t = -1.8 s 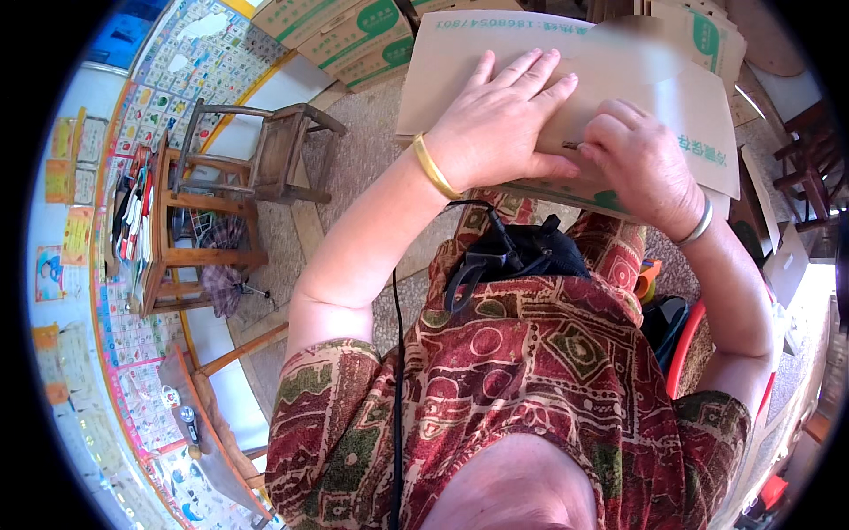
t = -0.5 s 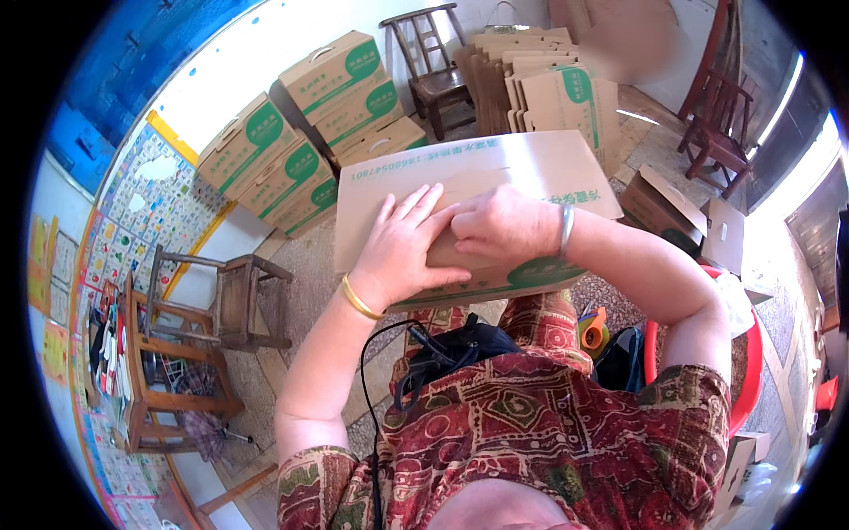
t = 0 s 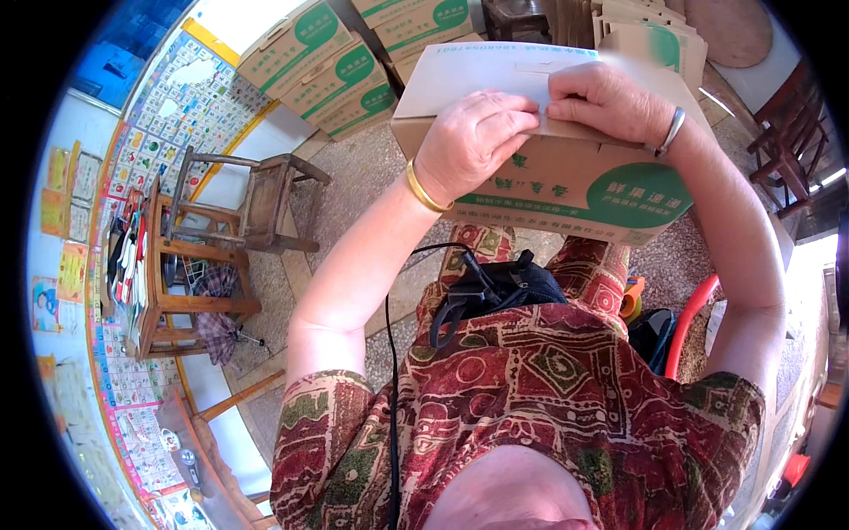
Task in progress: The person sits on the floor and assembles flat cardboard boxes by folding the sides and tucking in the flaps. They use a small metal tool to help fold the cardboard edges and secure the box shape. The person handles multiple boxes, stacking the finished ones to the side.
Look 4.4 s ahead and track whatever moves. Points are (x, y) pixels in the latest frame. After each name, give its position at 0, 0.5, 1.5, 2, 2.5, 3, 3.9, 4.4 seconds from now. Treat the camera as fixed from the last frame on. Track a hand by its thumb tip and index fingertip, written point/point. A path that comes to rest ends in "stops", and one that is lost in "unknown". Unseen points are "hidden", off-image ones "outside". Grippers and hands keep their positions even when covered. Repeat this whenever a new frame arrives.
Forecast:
brown cardboard box with green print: (550, 143) (548, 137) (567, 132) (567, 121) (561, 118) (562, 117) (558, 128) (553, 133)
left hand: (524, 136)/(531, 123) (527, 144)/(532, 138) (559, 125)/(555, 109) (551, 56)/(542, 53) (549, 64)/(541, 63) (552, 98)/(542, 90) (586, 173)/(564, 162) (570, 175)/(555, 164)
right hand: (554, 111)/(568, 109) (554, 116)/(568, 111) (589, 106)/(597, 101) (614, 140)/(608, 117) (584, 116)/(576, 91) (621, 132)/(615, 99) (616, 193)/(601, 150) (599, 185)/(607, 169)

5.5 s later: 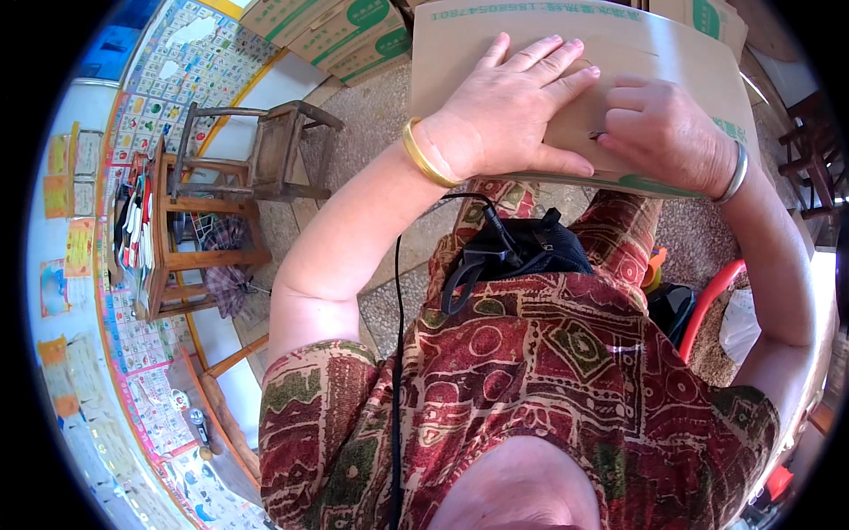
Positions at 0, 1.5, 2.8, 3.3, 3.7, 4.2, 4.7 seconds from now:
brown cardboard box with green print: (577, 95) (596, 86) stops
left hand: (580, 169)/(593, 68) (573, 90)/(576, 71) (572, 107)/(580, 92) (567, 118)/(584, 104) (565, 136)/(593, 124) (560, 154)/(591, 145) (587, 126)/(591, 117)
right hand: (612, 145)/(631, 134) (635, 138)/(648, 109) (624, 132)/(646, 118) (620, 127)/(649, 124) (619, 131)/(648, 135) (636, 154)/(646, 154) (636, 153)/(644, 157)

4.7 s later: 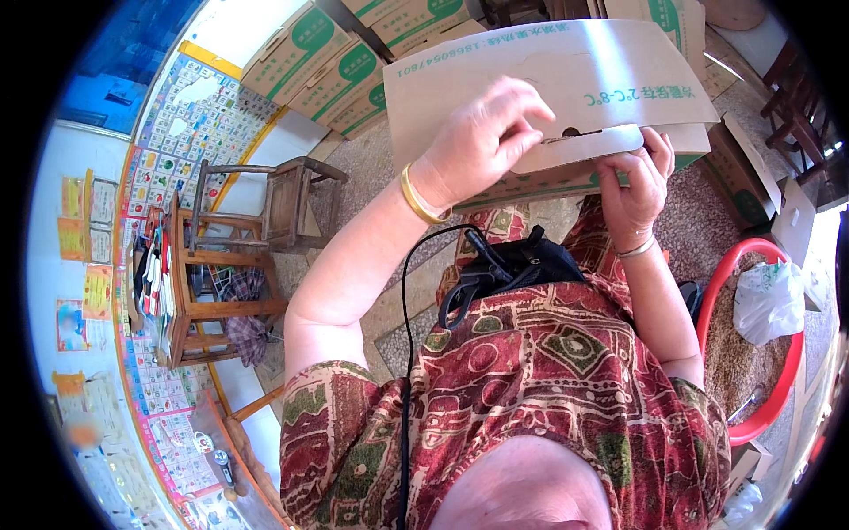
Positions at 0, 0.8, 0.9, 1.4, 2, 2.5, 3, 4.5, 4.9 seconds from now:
brown cardboard box with green print: (547, 109) (545, 109) (546, 107) (549, 104) (545, 106) (547, 107) (539, 104) (544, 103) (543, 87)
left hand: (544, 142)/(546, 134) (549, 120)/(540, 115) (549, 121)/(543, 114) (547, 143)/(545, 140) (555, 140)/(539, 131) (577, 163)/(561, 156) (583, 135)/(559, 120) (544, 150)/(534, 141) (527, 138)/(522, 129)
right hand: (602, 158)/(607, 159) (595, 145)/(602, 147) (597, 146)/(603, 146) (611, 167)/(604, 146) (604, 170)/(601, 159) (608, 183)/(606, 169) (603, 155)/(601, 141) (585, 168)/(592, 150) (574, 142)/(574, 120)

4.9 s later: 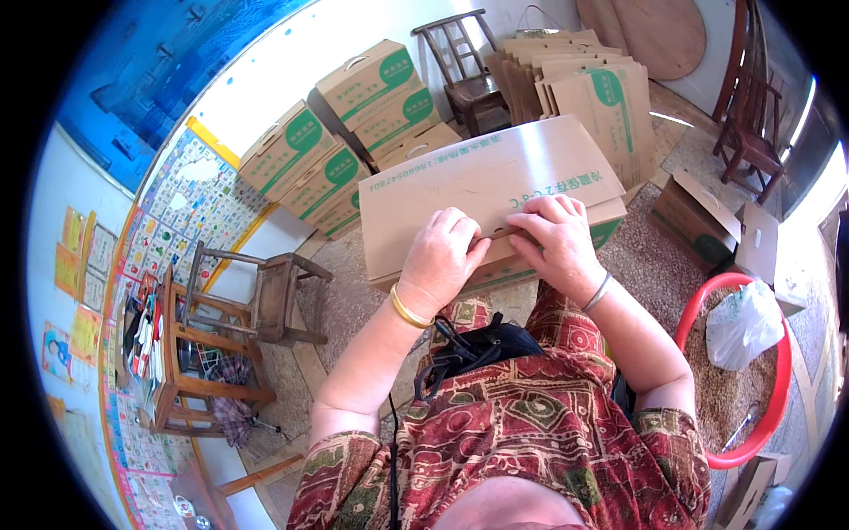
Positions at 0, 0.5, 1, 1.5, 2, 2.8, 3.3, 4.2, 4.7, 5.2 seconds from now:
left hand: (481, 242)/(476, 236) (480, 237)/(477, 235) (491, 264)/(486, 231) (487, 266)/(492, 233) (483, 264)/(497, 241) (488, 230)/(482, 198) (495, 236)/(497, 188) (500, 236)/(499, 197) (480, 239)/(497, 201) (483, 256)/(497, 200)
right hand: (519, 240)/(516, 222) (518, 228)/(520, 222) (522, 228)/(523, 221) (529, 250)/(515, 223) (533, 254)/(520, 236) (530, 245)/(518, 234) (530, 249)/(517, 236) (518, 222)/(518, 172) (533, 211)/(524, 169) (593, 165)/(604, 147)

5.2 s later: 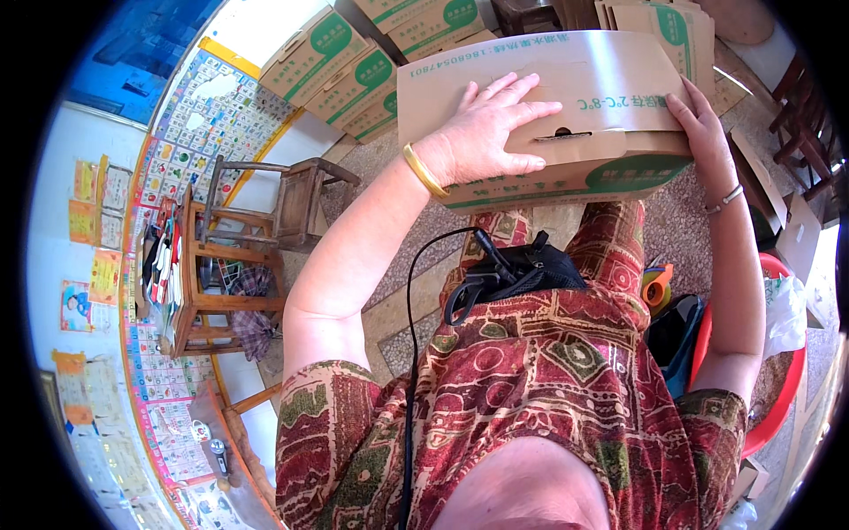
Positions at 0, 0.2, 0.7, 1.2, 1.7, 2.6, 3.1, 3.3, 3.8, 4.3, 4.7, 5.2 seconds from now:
brown cardboard box with green print: (544, 117) (547, 118) (541, 125) (554, 106) (558, 65) (579, 182) (577, 209) (576, 208) (566, 204) (556, 196) (561, 200) (565, 209)
left hand: (536, 166)/(558, 106) (541, 165)/(558, 100) (430, 153)/(434, 130) (435, 136)/(446, 113) (424, 68)/(431, 45) (510, 150)/(507, 142) (518, 180)/(509, 171) (520, 174)/(507, 166) (510, 164)/(493, 162) (527, 170)/(542, 171) (535, 163)/(566, 168) (547, 174)/(578, 181)
right hand: (669, 94)/(678, 80) (665, 96)/(673, 82) (676, 114)/(667, 110) (710, 140)/(698, 126) (710, 95)/(703, 82) (649, 232)/(651, 228) (629, 262)/(632, 263) (629, 263)/(637, 260) (624, 246)/(637, 243) (601, 213)/(608, 206) (595, 204)/(600, 198) (590, 205)/(599, 206)

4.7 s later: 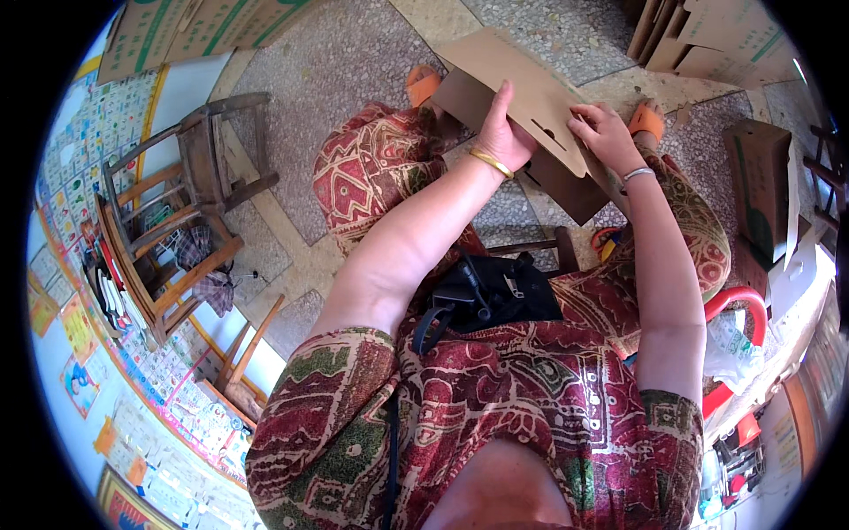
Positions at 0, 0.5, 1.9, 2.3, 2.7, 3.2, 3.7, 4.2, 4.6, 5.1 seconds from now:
brown cardboard box with green print: (528, 117) (533, 129) (545, 130) (549, 133) (561, 135) (559, 128) (560, 119) (556, 121) (552, 132) (555, 125)
left hand: (496, 79)/(538, 79) (514, 93)/(554, 98) (552, 133)/(546, 132) (553, 124)/(564, 128) (556, 119)/(577, 132) (543, 118)/(556, 128) (542, 119)/(540, 118) (528, 124)/(521, 120) (512, 133)/(510, 129) (550, 127)/(537, 112)
right hand: (572, 121)/(576, 109) (565, 125)/(574, 120) (629, 145)/(642, 131) (589, 139)/(585, 130) (578, 143)/(578, 138) (570, 133)/(571, 129) (572, 116)/(575, 121) (578, 149)/(611, 131) (554, 170)/(605, 147) (565, 166)/(603, 140)

